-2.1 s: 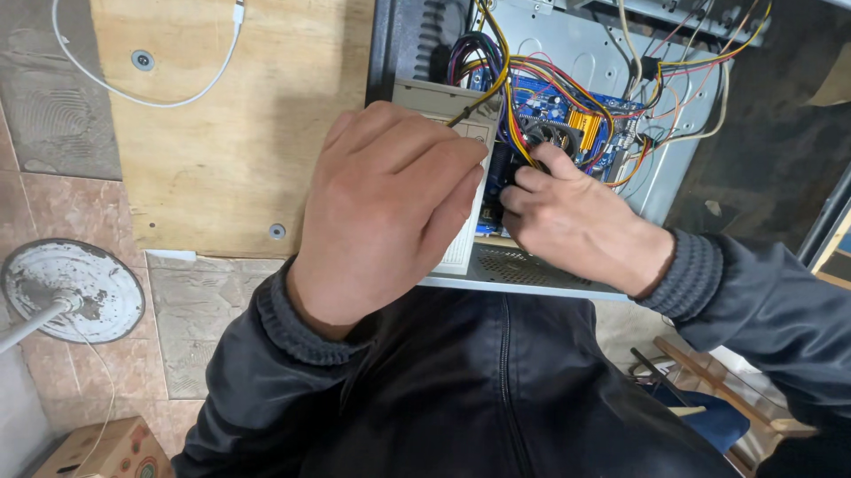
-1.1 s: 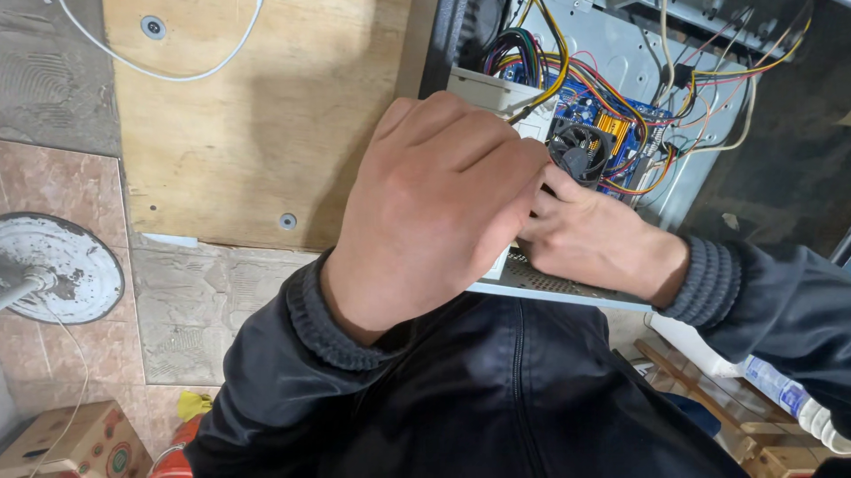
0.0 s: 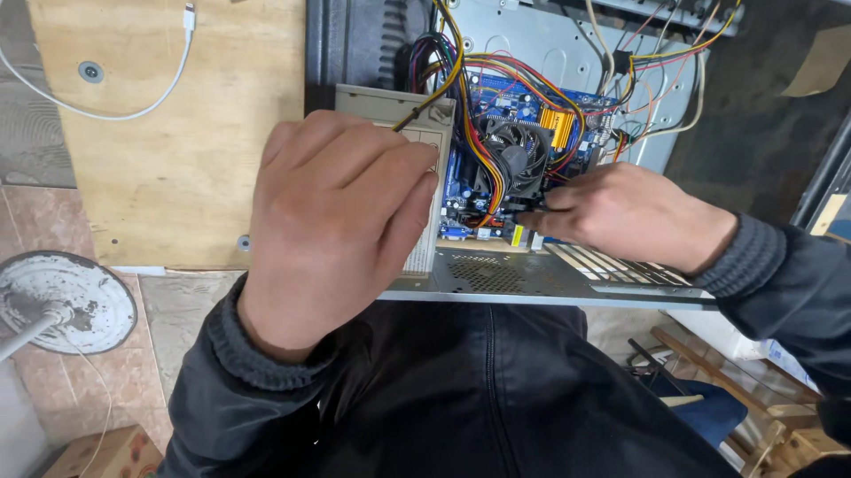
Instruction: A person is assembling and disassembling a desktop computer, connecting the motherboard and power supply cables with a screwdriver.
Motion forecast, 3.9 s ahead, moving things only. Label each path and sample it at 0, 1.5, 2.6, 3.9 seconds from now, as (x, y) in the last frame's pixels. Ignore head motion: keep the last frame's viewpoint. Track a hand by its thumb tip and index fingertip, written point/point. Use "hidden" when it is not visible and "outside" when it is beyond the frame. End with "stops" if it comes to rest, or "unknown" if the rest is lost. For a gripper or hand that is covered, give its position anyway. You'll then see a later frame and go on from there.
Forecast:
yellow and black CPU power cable: (449, 82) (489, 111) (453, 124) (425, 131)
left hand: (427, 165)/(426, 171) (481, 221)/(479, 242) (444, 218)/(438, 236) (458, 213)/(452, 236)
right hand: (572, 214)/(522, 214) (680, 265)/(674, 212) (708, 267)/(716, 255) (715, 255)/(716, 261)

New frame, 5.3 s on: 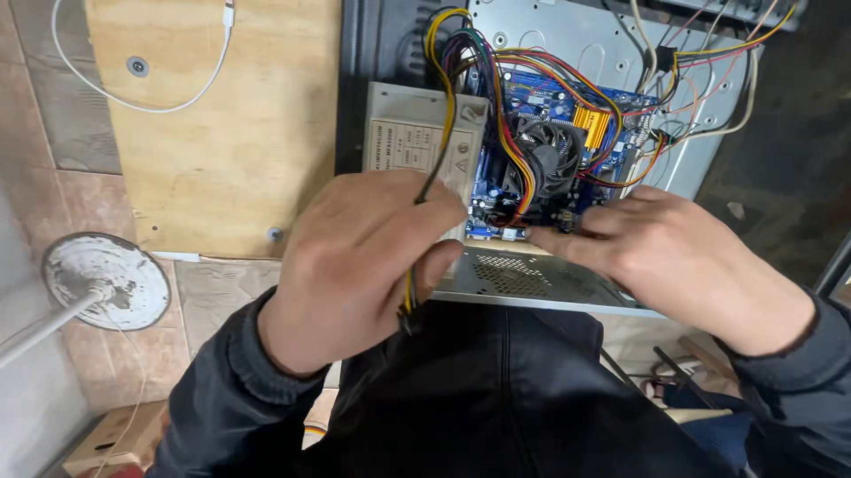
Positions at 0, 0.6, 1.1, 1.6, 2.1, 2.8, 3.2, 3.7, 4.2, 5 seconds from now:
yellow and black CPU power cable: (445, 139) (459, 130) (450, 127) (458, 137) (457, 140) (452, 131) (463, 129) (461, 134) (459, 134) (468, 127)
left hand: (455, 238)/(456, 221) (436, 229)/(440, 253) (441, 237)/(443, 249) (441, 229)/(456, 230) (427, 217)/(461, 220) (420, 212)/(461, 228) (464, 221)/(468, 216) (436, 209)/(466, 213) (441, 217)/(466, 217) (395, 232)/(477, 207)
right hand: (613, 245)/(540, 228) (562, 246)/(567, 256) (549, 245)/(566, 252) (547, 243)/(556, 251) (630, 233)/(534, 223) (612, 233)/(515, 224) (608, 234)/(514, 226) (580, 231)/(502, 225) (583, 233)/(499, 226) (750, 232)/(734, 201)

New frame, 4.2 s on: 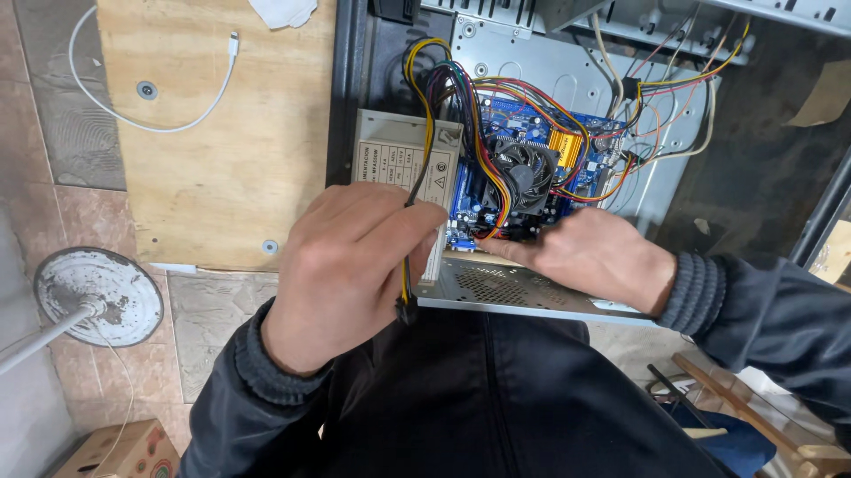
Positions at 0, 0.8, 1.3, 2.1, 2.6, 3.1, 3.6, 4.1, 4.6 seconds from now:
yellow and black CPU power cable: (428, 149) (479, 176) (795, 292) (634, 24) outside outside (711, 146) (592, 124) (583, 137)
left hand: (414, 224)/(435, 223) (371, 236)/(444, 213) (631, 288)/(655, 190) outside (647, 244)/(647, 214) (665, 247)/(681, 219) (580, 218)/(596, 215) (508, 206)/(513, 229) (504, 221)/(515, 235)
right hand: (559, 244)/(480, 238) (704, 241)/(686, 212) (754, 262)/(738, 247) (740, 258)/(722, 247) (747, 251)/(729, 241) (749, 253)/(733, 239) (743, 247)/(726, 234) (749, 248)/(730, 240) (750, 252)/(732, 244)

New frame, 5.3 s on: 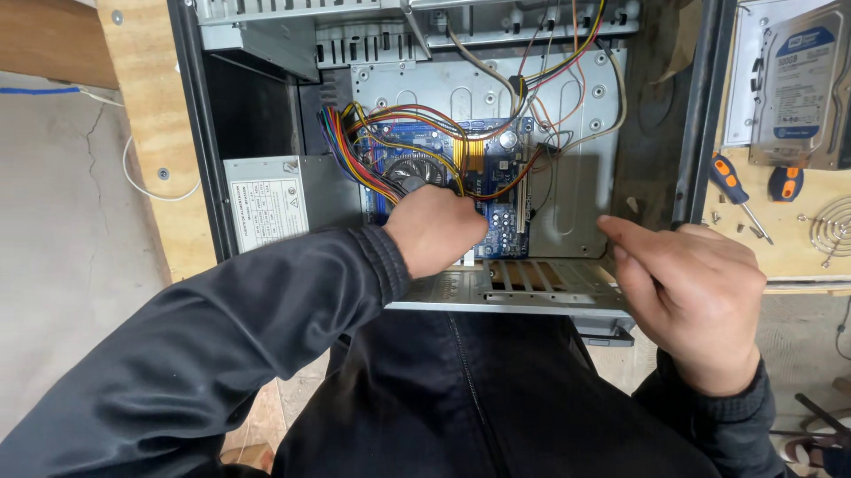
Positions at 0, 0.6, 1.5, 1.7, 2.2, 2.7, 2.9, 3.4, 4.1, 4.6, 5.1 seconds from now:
yellow and black CPU power cable: (432, 154) (439, 151) (439, 152) (434, 156) (358, 213) stops
multicolored SATA power cable with black connector: (527, 170) (527, 170) (527, 170) (527, 170) (541, 152) (528, 168) (519, 165) (517, 214) (450, 323) (350, 329) (349, 345)
left hand: (444, 231)/(447, 239) (451, 238)/(456, 247) (452, 239)/(455, 251) (461, 236)/(458, 253) (508, 181)/(516, 185) (491, 176)/(485, 186) (500, 178)/(477, 184) (474, 242)/(486, 221) (395, 347)/(437, 314) (321, 351)/(357, 304) (321, 351)/(354, 319)
right hand: (627, 236)/(607, 230) (630, 234)/(609, 227) (633, 232)/(614, 221) (638, 231)/(613, 220) (634, 228)/(612, 217) (632, 230)/(612, 217) (630, 231)/(610, 217) (628, 228)/(610, 213) (635, 225)/(617, 209) (638, 224)/(619, 207) (642, 224)/(625, 204)

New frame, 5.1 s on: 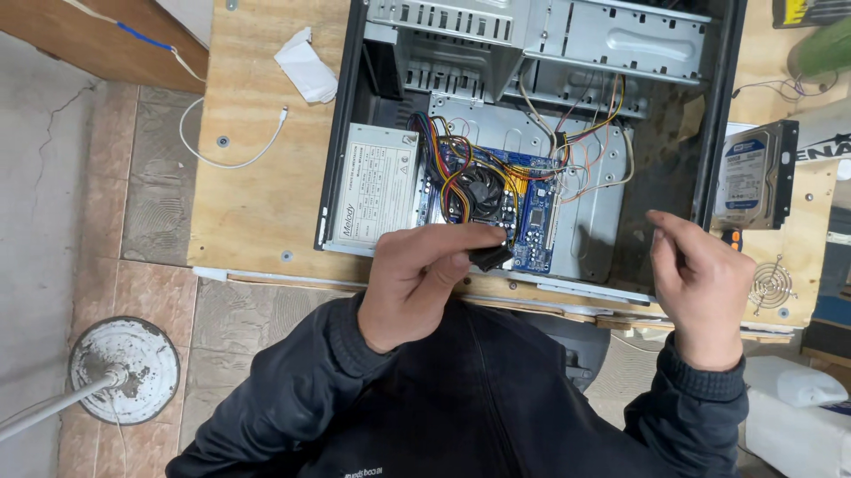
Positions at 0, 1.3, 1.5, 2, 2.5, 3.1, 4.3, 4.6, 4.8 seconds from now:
multicolored SATA power cable with black connector: (484, 255) (478, 188) (472, 183) (465, 209) (474, 200) (483, 197) (482, 199) (482, 198) (490, 214)
left hand: (464, 253)/(491, 234) (474, 212)/(479, 186) (470, 207)/(474, 182) (480, 219)/(474, 204) (482, 210)/(468, 202) (490, 213)/(484, 195) (487, 210)/(499, 199) (489, 212)/(500, 199) (507, 232)/(506, 218)

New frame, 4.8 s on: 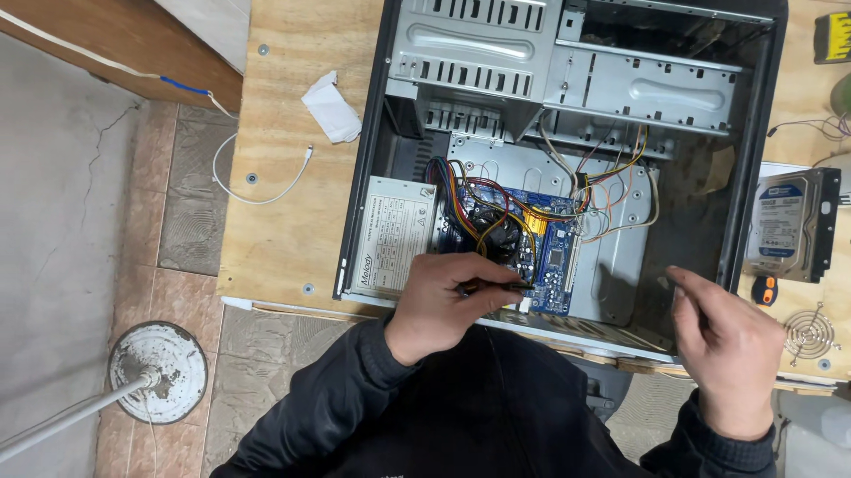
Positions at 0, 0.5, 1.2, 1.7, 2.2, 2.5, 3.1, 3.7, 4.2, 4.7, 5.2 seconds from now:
multicolored SATA power cable with black connector: (499, 285) (500, 290) (495, 288) (495, 284) (493, 284) (491, 280) (492, 272) (493, 267) stops
left hand: (518, 293)/(518, 278) (517, 297)/(523, 284) (519, 298)/(519, 277) (517, 295)/(521, 275) (516, 295)/(515, 286) (514, 292)/(510, 286) (511, 282)/(513, 269) (508, 278)/(515, 265) (503, 275)/(516, 262) stops

